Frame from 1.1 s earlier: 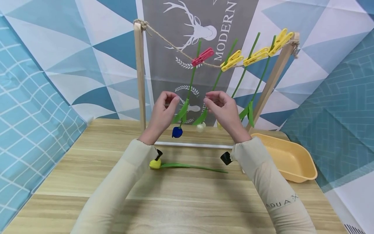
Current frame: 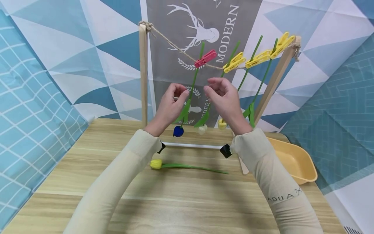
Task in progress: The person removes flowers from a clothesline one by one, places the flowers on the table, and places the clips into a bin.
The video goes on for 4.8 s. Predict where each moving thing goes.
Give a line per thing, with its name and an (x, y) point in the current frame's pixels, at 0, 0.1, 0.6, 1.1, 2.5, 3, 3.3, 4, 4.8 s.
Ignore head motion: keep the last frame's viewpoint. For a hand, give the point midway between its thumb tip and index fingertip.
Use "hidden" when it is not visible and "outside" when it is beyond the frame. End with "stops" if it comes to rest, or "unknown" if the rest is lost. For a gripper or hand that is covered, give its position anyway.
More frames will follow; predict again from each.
dark blue tulip: (191, 97) (191, 97) (191, 97) (191, 97) (190, 99) (188, 99) (185, 99) stops
left hand: (184, 90) (185, 89) (188, 86) (191, 84) (196, 81) (195, 83) (193, 82) stops
right hand: (204, 83) (204, 81) (206, 74) (211, 64) (208, 52) (208, 54) (208, 56) (209, 58) (214, 55)

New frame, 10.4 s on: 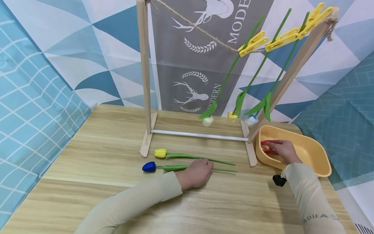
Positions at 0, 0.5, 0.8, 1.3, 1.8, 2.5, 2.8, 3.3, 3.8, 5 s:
left hand: (208, 172) (207, 173) (205, 171) (202, 171) (204, 163) (199, 127) (198, 115) (200, 102) (202, 95) (216, 80)
right hand: (267, 143) (269, 149) (268, 150) (271, 145) (261, 134) (248, 124) (246, 113) (246, 96) (251, 81) (261, 46)

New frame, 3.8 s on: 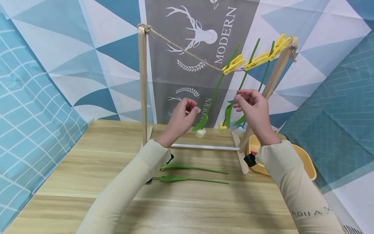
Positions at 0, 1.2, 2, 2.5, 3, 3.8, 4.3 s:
left hand: (194, 106) (205, 93) (212, 88) (215, 89) (217, 90) (215, 91) (214, 91)
right hand: (234, 93) (239, 66) (238, 60) (237, 58) (239, 56) stops

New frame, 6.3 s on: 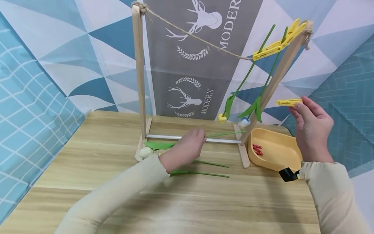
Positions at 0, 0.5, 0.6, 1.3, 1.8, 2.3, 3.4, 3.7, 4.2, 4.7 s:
white tulip: (188, 140) (186, 157) (184, 160) (180, 176) (179, 180) (179, 181) (180, 180) stops
yellow clothespin: (289, 102) (284, 123) (282, 126) (272, 142) (266, 152) (264, 154) (262, 155) (265, 157) stops
left hand: (201, 141) (198, 158) (197, 162) (191, 178) (189, 184) (189, 184) (189, 182) (190, 181) (191, 175) (197, 151)
right hand: (298, 99) (291, 122) (290, 126) (276, 141) (270, 150) (267, 154) (267, 158) (267, 146) (264, 126) (261, 102)

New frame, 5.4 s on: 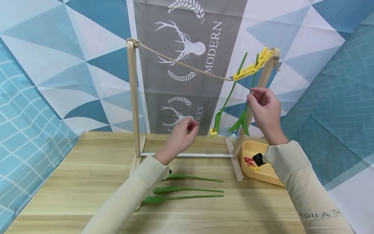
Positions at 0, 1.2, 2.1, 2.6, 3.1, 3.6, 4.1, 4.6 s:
left hand: (194, 127) (214, 99) (229, 88) (233, 88) (237, 90) (236, 90) (234, 89) (233, 89)
right hand: (248, 92) (250, 66) (247, 66) (247, 65) (247, 66) stops

